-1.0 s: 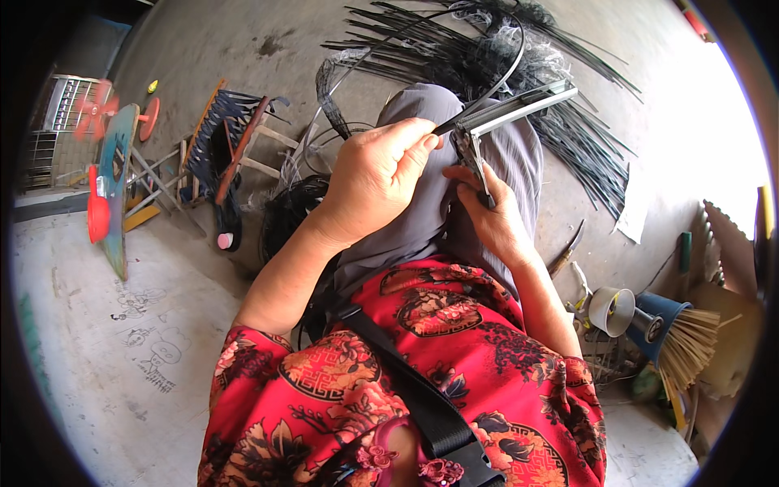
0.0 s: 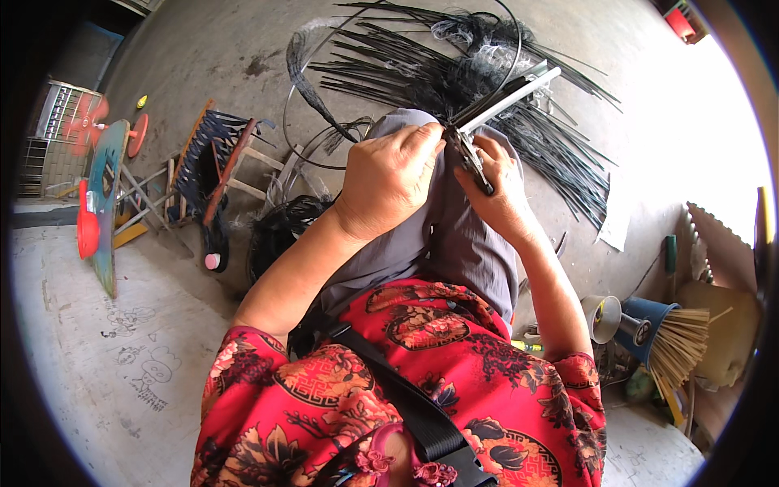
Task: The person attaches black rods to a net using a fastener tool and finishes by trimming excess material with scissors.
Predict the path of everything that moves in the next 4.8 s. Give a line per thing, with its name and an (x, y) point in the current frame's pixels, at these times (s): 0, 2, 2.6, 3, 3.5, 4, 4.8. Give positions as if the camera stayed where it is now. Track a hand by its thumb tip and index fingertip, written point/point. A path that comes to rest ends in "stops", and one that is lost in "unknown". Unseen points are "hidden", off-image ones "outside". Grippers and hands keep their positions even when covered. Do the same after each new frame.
metal fastener pliers with staple magazine: (467, 146) (527, 217) (523, 181) (515, 168) (513, 167) (512, 167) (507, 166)
black rod hoop with netting: (402, 75) (496, 146) (479, 111) (463, 104) (459, 112) (460, 121) (479, 100)
left hand: (426, 146)/(426, 128) (509, 212)/(518, 198) (500, 177)/(504, 161) (488, 165)/(489, 150) (491, 168)/(491, 156) (490, 162)/(484, 157) (436, 151)/(445, 155)
right hand: (449, 174)/(452, 147) (514, 235)/(521, 208) (520, 205)/(523, 186) (505, 190)/(514, 193) (503, 192)/(517, 196) (504, 189)/(514, 194) (486, 207)/(475, 191)

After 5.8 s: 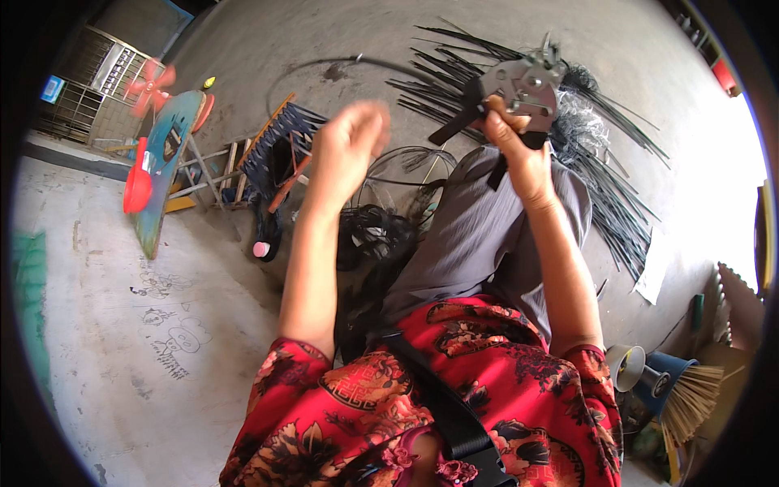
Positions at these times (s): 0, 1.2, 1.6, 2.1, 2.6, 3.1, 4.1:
metal fastener pliers with staple magazine: (521, 97) (570, 214) (563, 235) (561, 243) (560, 250) (557, 248) (546, 251)
black rod hoop with netting: (355, 103) hidden hidden hidden (407, 183) stops
black rod hoop with netting: hidden (488, 123) (500, 137) (535, 158) (570, 190) (584, 212) (579, 223)
left hand: (366, 114)/(374, 107) (449, 161)/(462, 161) (458, 173)/(458, 159) (498, 186)/(497, 177) (536, 214)/(537, 221) (562, 243)/(563, 226) (542, 242)/(548, 231)
right hand: (477, 115)/(471, 100) (542, 220)/(539, 237) (543, 236)/(538, 250) (550, 244)/(546, 242) (554, 251)/(555, 230) (552, 257)/(557, 228) (533, 256)/(539, 231)

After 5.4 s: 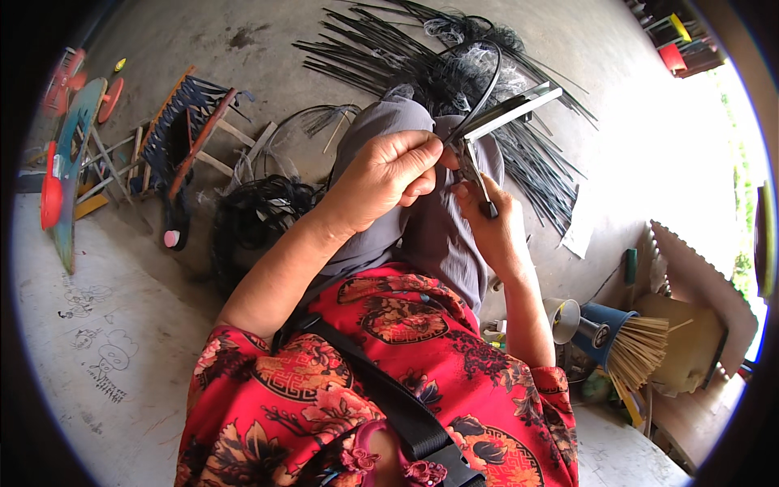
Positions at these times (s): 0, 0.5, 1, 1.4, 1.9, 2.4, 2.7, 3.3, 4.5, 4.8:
metal fastener pliers with staple magazine: (472, 158) (465, 156) (451, 142) (444, 129) (439, 109) (448, 126) (439, 108) (446, 148) (549, 182) (516, 232)
black rod hoop with netting: (469, 91) (446, 86) (409, 77) (399, 71) (414, 66) (421, 61) (413, 75) (450, 70) (435, 77) (478, 39)
left hand: (427, 143)/(442, 166) (419, 146)/(414, 142) (397, 132)/(396, 127) (391, 113)/(398, 113) (398, 90)/(400, 99) (406, 101)/(407, 106) (400, 104)/(395, 110) (409, 122)/(397, 128) (379, 111)/(383, 109) (433, 43)/(436, 35)
right hand: (447, 192)/(452, 174) (440, 190)/(448, 176) (433, 179)/(442, 179) (423, 163)/(437, 167) (420, 141)/(428, 146) (427, 154)/(438, 163) (424, 141)/(433, 153) (440, 189)/(448, 185) (519, 195)/(513, 191) (509, 238)/(510, 249)

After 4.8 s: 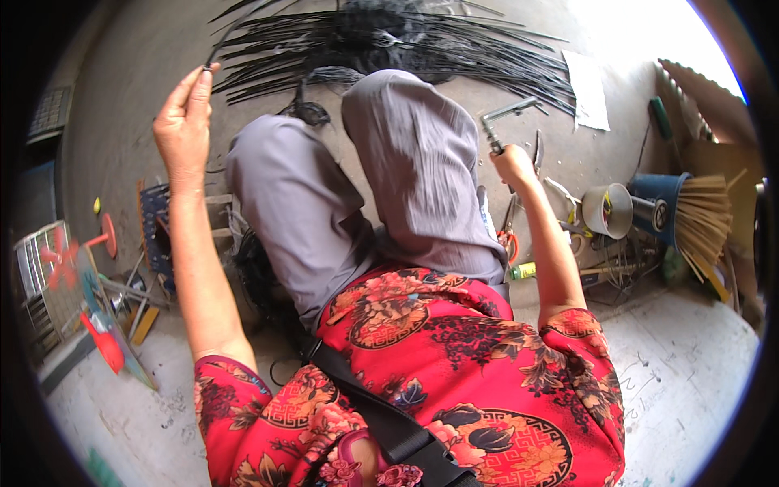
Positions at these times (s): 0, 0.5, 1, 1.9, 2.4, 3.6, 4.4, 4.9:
metal fastener pliers with staple magazine: (494, 136) (345, 75) stops
black rod hoop with netting: (237, 24) (397, 24) (312, 103) (326, 84) (329, 79) (378, 141) (359, 140) (361, 154)
curved knife with wooden handle: (538, 156) (538, 156) (511, 163) (363, 85) (350, 104) (373, 104) (362, 61) (352, 64)
left hand: (198, 78)/(201, 64) (366, 50)/(364, 43) (348, 142)/(349, 140) (329, 123)/(326, 122) (330, 120)/(330, 122) (328, 110)/(324, 112) (320, 110)/(321, 108) (327, 112)/(328, 112)
right hand: (480, 150)/(490, 161) (495, 175)/(503, 178) (497, 183)/(508, 185) (339, 94)/(342, 88) (343, 111)/(338, 100) (365, 117)/(367, 105) (344, 105)/(352, 98) (329, 82)/(334, 80)

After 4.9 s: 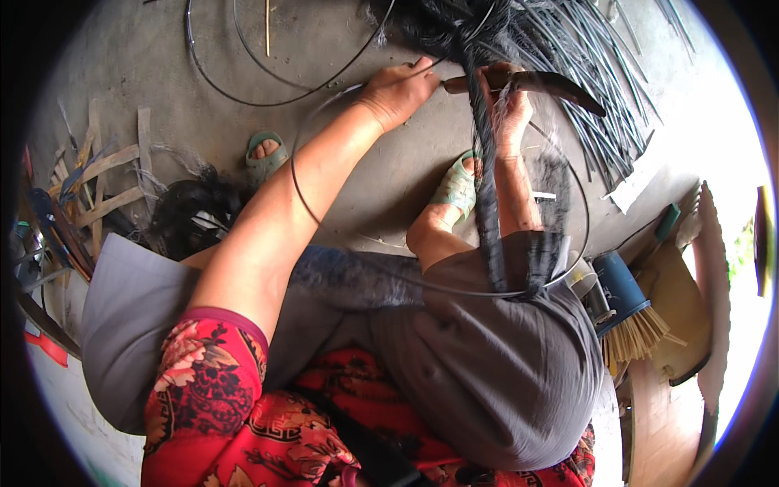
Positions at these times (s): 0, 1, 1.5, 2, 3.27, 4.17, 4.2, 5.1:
black rod hoop with netting: (439, 189) (486, 72) (456, 18) (460, 20) (477, 20) (469, 161) (467, 164) (464, 171)
curved knife with wooden handle: (529, 83) (565, 98) (540, 117) (523, 119) (534, 78) (583, 69) (583, 68) (585, 38)
left hand: (419, 83)/(419, 82) (427, 76)/(424, 75) (427, 70)/(425, 70) (430, 68)/(428, 70) (440, 78)/(435, 74) (443, 62)/(437, 57) (442, 62)/(435, 57) (450, 57)/(442, 57)
right hand: (468, 69)/(473, 61) (490, 70)/(510, 64) (479, 84)/(499, 76) (477, 89)/(494, 78) (466, 71)/(477, 65) (504, 45)/(511, 37) (500, 45)/(507, 37) (508, 30)/(513, 28)

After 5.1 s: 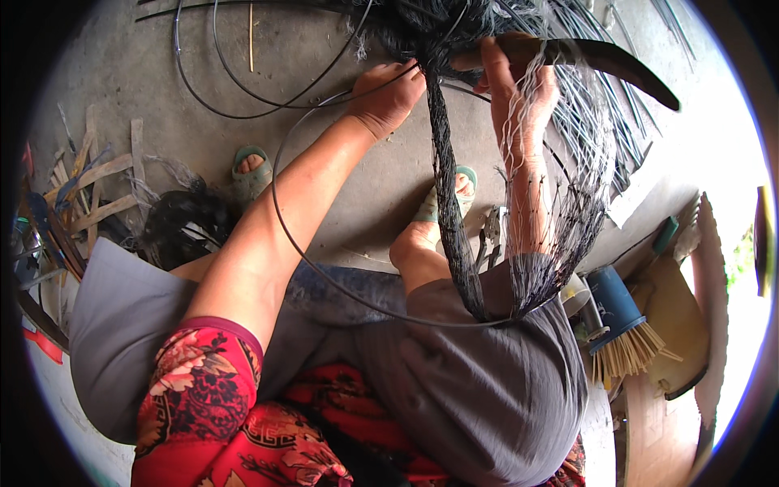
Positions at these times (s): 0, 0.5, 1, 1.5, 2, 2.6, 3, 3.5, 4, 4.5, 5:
black rod hoop with netting: (432, 205) (434, 205) (422, 32) (419, 42) (445, 45) (426, 41) (408, 22) (446, 30) (402, 46) (422, 47) (426, 208)
curved knife with wooden handle: (566, 52) (539, 66) (550, 139) (499, 152) (490, 131) (533, 147) (545, 180) (588, 228) (558, 193) (552, 189) (556, 144)
left hand: (416, 79)/(407, 80) (414, 81)/(410, 76) (407, 112)/(399, 107) (400, 114)/(390, 113) (404, 119)/(396, 117) (399, 122)/(386, 118) (421, 115)/(415, 103) (469, 130)/(460, 121) (435, 137)/(428, 138) (420, 105)/(418, 98) (419, 84)/(424, 75)
right hand: (473, 48)/(479, 45) (462, 69)/(467, 64) (470, 112)/(481, 104) (430, 126)/(443, 119) (427, 128)/(436, 121) (456, 120)/(468, 107) (483, 145)/(494, 130) (539, 179)/(554, 160) (501, 160)/(511, 145) (487, 151)/(501, 135) (477, 107)/(488, 85)

